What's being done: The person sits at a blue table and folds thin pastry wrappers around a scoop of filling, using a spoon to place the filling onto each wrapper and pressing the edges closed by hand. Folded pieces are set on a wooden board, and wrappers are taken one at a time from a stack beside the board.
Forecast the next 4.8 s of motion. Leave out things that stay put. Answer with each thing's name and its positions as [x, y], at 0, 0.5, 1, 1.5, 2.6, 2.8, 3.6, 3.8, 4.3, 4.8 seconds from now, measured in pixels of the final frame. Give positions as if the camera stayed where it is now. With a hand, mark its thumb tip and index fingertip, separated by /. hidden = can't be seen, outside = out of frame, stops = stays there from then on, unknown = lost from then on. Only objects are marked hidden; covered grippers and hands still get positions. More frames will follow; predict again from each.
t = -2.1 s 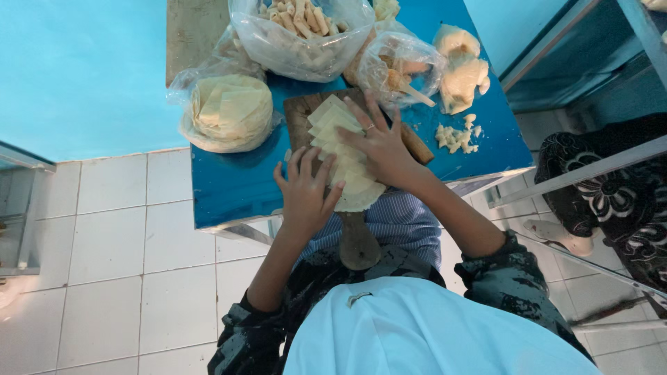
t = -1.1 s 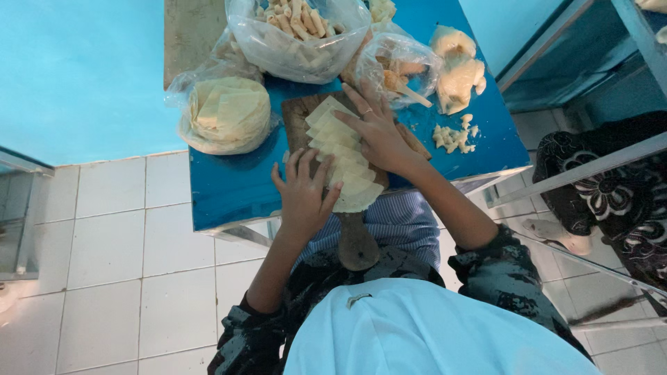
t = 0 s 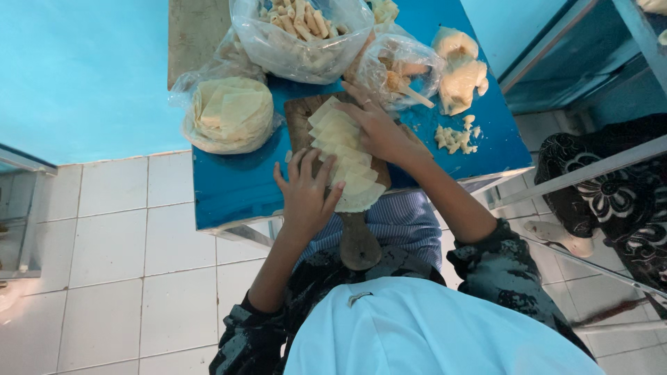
right hand: [358, 131]/[335, 106] [356, 126]/[340, 109] [351, 123]/[338, 107] [504, 138]/[485, 107] [490, 134]/[475, 117] [398, 134]/[372, 118] [353, 115]/[338, 97] [352, 114]/[338, 96] [358, 124]/[337, 106] [355, 122]/[332, 100]

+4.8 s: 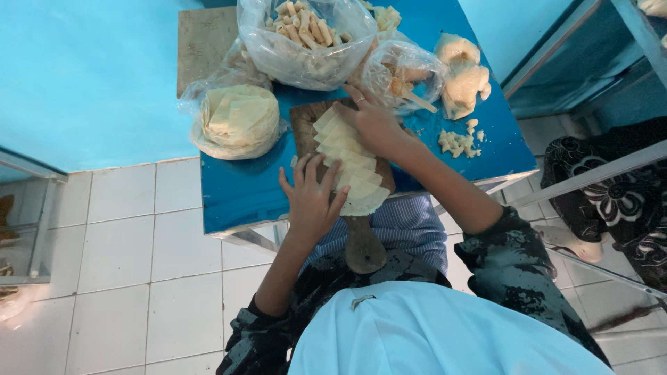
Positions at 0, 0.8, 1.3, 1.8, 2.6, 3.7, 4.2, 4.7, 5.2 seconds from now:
white plastic spoon: [414, 98] [414, 96] [400, 80] [409, 79] [419, 80] [420, 79] [421, 82] [390, 177] [377, 187]
left hand: [346, 187]/[338, 162] [346, 187]/[336, 163] [346, 186]/[335, 162] [344, 186]/[335, 163] [339, 207]/[338, 184] [339, 218]/[344, 192] [338, 220]/[345, 194] [344, 213]/[340, 204] [345, 205]/[344, 199]
right hand: [359, 128]/[336, 106] [423, 104]/[427, 84] [404, 72]/[411, 51] [427, 65]/[441, 48] [447, 74]/[460, 61] [447, 74]/[460, 61] [454, 76]/[467, 63] [420, 162]/[429, 144] [416, 178]/[423, 172]

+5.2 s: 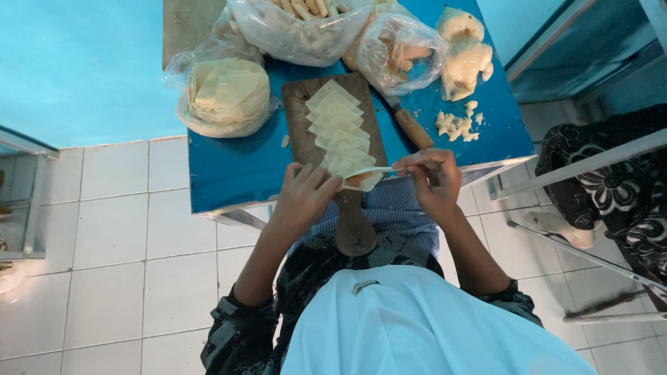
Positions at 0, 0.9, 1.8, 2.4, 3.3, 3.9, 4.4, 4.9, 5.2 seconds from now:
white plastic spoon: [372, 170] [418, 61] [411, 83] stops
left hand: [339, 188]/[338, 182] [333, 195]/[335, 185] [351, 195]/[353, 183] [351, 192]/[351, 182] [351, 190]/[350, 185] [353, 193]/[347, 185] [344, 182]/[344, 176] [346, 183]/[342, 176] [342, 179]/[340, 175]
right hand: [411, 162]/[419, 156] [447, 71]/[458, 50] [375, 179]/[379, 159] [364, 190]/[367, 176] [364, 183]/[365, 155] [361, 189]/[355, 163] [361, 177]/[351, 150] [358, 178]/[349, 155] [356, 177]/[349, 158]

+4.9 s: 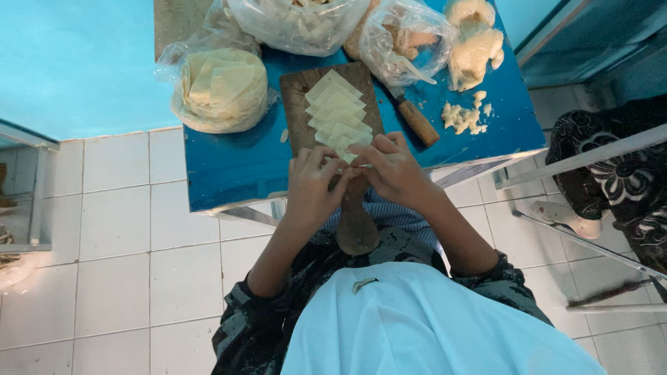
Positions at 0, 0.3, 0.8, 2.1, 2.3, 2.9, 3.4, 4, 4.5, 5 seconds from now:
white plastic spoon: [416, 71] [416, 71] [416, 71] [416, 71] [416, 71] [416, 71] [414, 72] [408, 59] [401, 51] [424, 46]
thin pastry wrapper: [349, 167] [348, 164] [345, 154] [285, 2] [267, 8] hidden hidden hidden hidden hidden
left hand: [348, 177]/[344, 169] [344, 172]/[342, 168] [339, 161]/[338, 148] [334, 157]/[318, 132] [335, 157]/[320, 135] [272, 68]/[276, 67] [273, 61]/[272, 60] [283, 9]/[264, 4] [350, 177]/[329, 156] [345, 169]/[337, 161]
right hand: [360, 171]/[351, 149] [359, 171]/[351, 151] [355, 164]/[350, 147] [370, 41]/outside [402, 44]/[413, 4] [420, 79]/[429, 55] [428, 84]/[435, 64] [425, 72]/[425, 47] [412, 44]/[418, 21] [454, 42]/[467, 22]

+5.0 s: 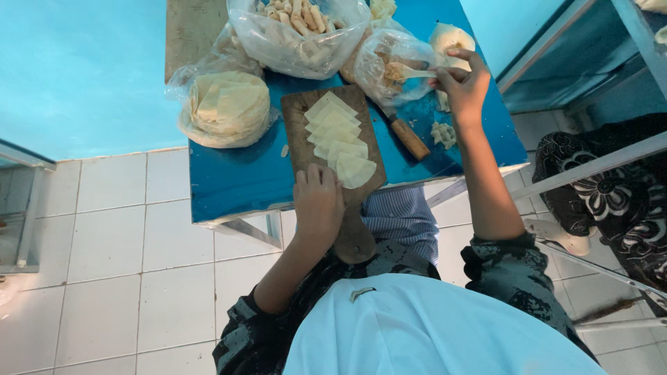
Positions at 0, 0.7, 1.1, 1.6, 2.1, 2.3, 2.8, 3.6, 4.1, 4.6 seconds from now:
white plastic spoon: [413, 73] [412, 80] [413, 79] [396, 134] [357, 172] [358, 177] [359, 170] [417, 90] stops
left hand: [341, 185]/[333, 178] [332, 179]/[322, 181] [333, 180]/[322, 183] [331, 180]/[322, 165] [327, 176]/[319, 164] [328, 177]/[320, 164] [333, 176]/[324, 163] [340, 183]/[338, 167] [341, 186]/[339, 178] [343, 188]/[342, 180]
right hand: [441, 70]/[451, 52] [439, 74]/[448, 59] [440, 74]/[450, 57] [430, 128]/[436, 110] [396, 175]/[399, 160] [397, 182]/[395, 178] [402, 171]/[402, 168] [368, 182]/[373, 156] [358, 180]/[358, 160] [359, 194]/[352, 167]

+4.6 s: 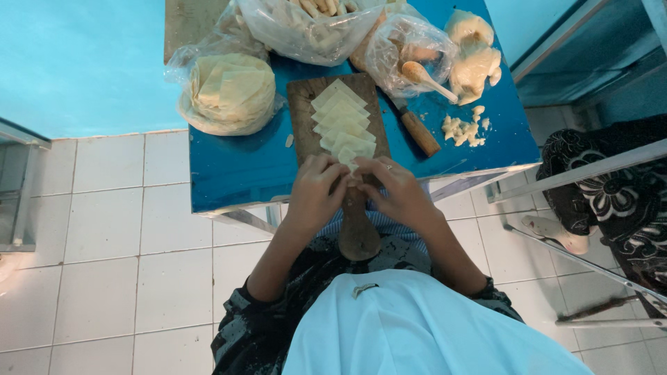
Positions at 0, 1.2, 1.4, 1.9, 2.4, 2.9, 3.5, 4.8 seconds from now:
thin pastry wrapper: [353, 174] [349, 165] [348, 163] [348, 163] [345, 161] [344, 153] [348, 150] hidden
left hand: [347, 180]/[346, 171] [341, 170]/[342, 162] [342, 170]/[344, 164] [342, 169]/[343, 164] [340, 162]/[340, 157] [336, 155]/[336, 145] [351, 161]/[338, 134] [336, 159]/[323, 138]
right hand: [363, 186]/[357, 159] [357, 166]/[357, 137] [359, 171]/[354, 143] [357, 166]/[348, 126] [352, 165]/[345, 133] [352, 159]/[350, 132] [359, 154]/[360, 117] [447, 83]/[443, 65]

